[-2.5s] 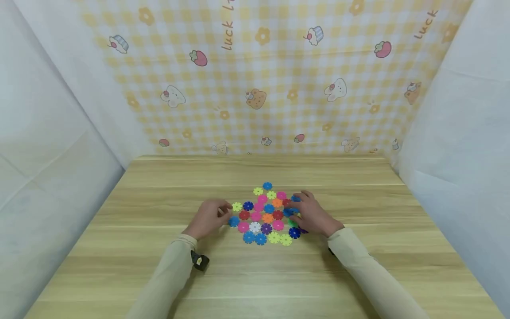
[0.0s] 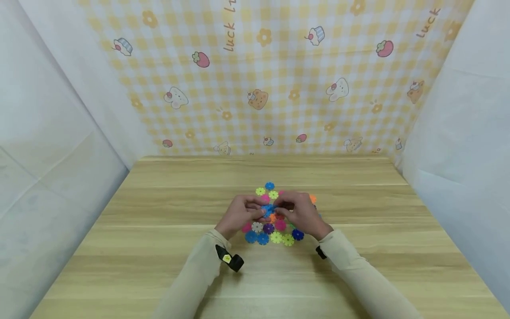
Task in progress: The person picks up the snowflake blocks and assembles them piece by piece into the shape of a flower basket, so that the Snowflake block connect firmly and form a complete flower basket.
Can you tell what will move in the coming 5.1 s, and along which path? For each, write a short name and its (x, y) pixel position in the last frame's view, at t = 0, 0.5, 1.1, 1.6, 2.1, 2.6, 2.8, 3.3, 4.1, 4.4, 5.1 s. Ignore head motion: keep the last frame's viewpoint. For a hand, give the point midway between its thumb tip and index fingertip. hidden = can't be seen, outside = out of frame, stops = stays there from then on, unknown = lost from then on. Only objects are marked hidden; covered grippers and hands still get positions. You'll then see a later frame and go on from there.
green snowflake block: (294, 222) (294, 222) (294, 223) (293, 220) (281, 207) (276, 205) (275, 207) (273, 208) hidden hidden hidden
right hand: (271, 211) (280, 209) (293, 223) (290, 221) (278, 207) (273, 206) (272, 207) (271, 210) (278, 225) (277, 228) (278, 223)

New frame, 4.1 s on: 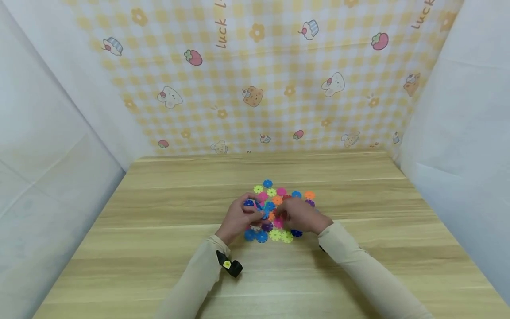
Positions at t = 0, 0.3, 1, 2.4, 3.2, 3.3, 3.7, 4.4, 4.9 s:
green snowflake block: hidden hidden hidden (265, 206) (258, 202) (257, 202) (258, 199) (259, 201) (262, 203)
pink snowflake block: (278, 223) (278, 223) (278, 220) (273, 209) hidden hidden hidden hidden (266, 200)
yellow snowflake block: (275, 235) (275, 235) (275, 235) (275, 235) (275, 235) (275, 235) (273, 234) (275, 215) (276, 205)
right hand: (276, 223) (275, 226) (276, 222) (270, 209) (274, 227) (273, 233) (272, 238) (273, 214) (273, 203)

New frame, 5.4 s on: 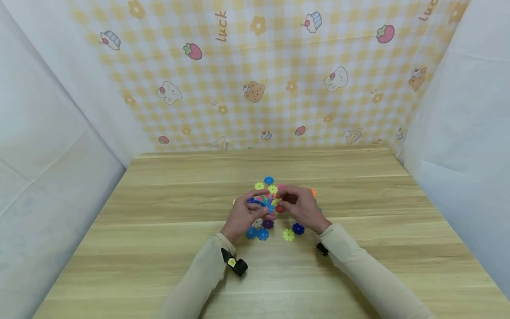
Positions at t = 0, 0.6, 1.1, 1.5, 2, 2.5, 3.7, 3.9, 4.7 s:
light blue snowflake block: (270, 207) (270, 208) (271, 210) (267, 208) (269, 211) (269, 212) (272, 217) stops
blue snowflake block: (261, 204) (260, 205) (261, 211) (256, 208) (259, 212) (259, 214) hidden hidden hidden
green snowflake block: (265, 200) (265, 204) (265, 207) (258, 204) (261, 207) (261, 209) (264, 213) (264, 215) (259, 215)
yellow snowflake block: (276, 202) (276, 203) (277, 203) (270, 201) (273, 204) (272, 204) hidden hidden (268, 208)
yellow snowflake block: (288, 235) (288, 235) (288, 235) (288, 235) (288, 235) (285, 224) (279, 211) (281, 213) (274, 208)
left hand: (266, 201) (266, 201) (274, 206) (268, 203) (271, 208) (270, 208) (276, 211) (276, 215) (277, 211)
right hand: (274, 202) (273, 202) (275, 202) (284, 228) (283, 240) (282, 225) (278, 213) (282, 211) (296, 230)

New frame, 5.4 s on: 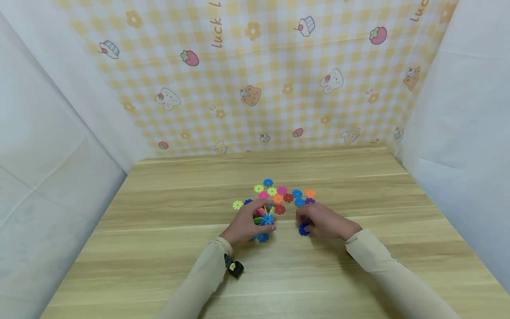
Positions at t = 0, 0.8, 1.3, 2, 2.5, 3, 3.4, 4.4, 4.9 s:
dark blue snowflake block: (304, 229) (280, 216) (280, 213) (281, 214) (273, 210) stops
purple snowflake block: hidden hidden hidden hidden (311, 221) (311, 221) (310, 220) (304, 218) (289, 214)
right hand: (300, 230) (277, 218) (277, 216) (279, 214) (304, 221) (309, 225) (305, 226) (301, 220) (287, 216)

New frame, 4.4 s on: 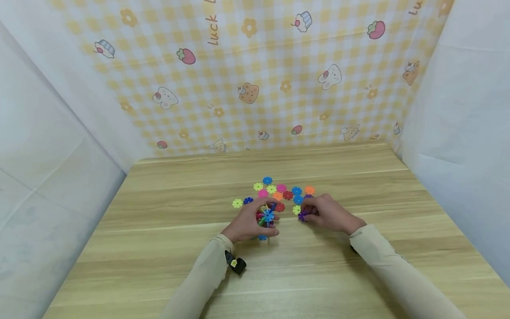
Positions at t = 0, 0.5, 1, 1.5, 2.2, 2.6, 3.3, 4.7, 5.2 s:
yellow snowflake block: hidden hidden (269, 207) (269, 207) (260, 204) (262, 205) (260, 203) stops
dark blue snowflake block: (272, 207) (273, 207) (274, 207) (274, 208) (268, 203) (269, 203) (266, 201) stops
purple snowflake block: (304, 215) (288, 212) (280, 212) (279, 212) (273, 207) (274, 207) (272, 202) (272, 206) (268, 205)
blue snowflake block: hidden hidden hidden hidden (309, 208) (308, 207) (293, 208) (274, 213) (269, 212)
left hand: (276, 219) (278, 219) (279, 216) (282, 217) (271, 210) (274, 212) (272, 209) (272, 210) (267, 206)
right hand: (301, 218) (286, 214) (278, 215) (276, 215) (308, 209) (306, 210) (292, 210) (274, 218) (307, 203)

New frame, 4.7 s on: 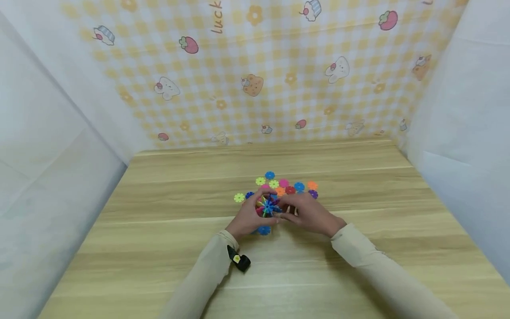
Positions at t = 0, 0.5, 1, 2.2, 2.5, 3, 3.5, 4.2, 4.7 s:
purple snowflake block: (313, 194) (313, 194) (311, 192) (284, 196) (284, 198) (285, 202) (283, 198) (279, 195) (276, 191)
yellow snowflake block: (301, 207) (301, 207) (301, 207) (301, 207) (301, 207) (301, 207) (301, 207) (300, 206) (286, 199)
left hand: (275, 206) (270, 202) (274, 208) (277, 202) (279, 206) (280, 209) (277, 205) (274, 200) (269, 193)
right hand: (278, 215) (310, 200) (307, 197) (283, 194) (282, 197) (282, 201) (292, 197) (296, 206) (285, 198)

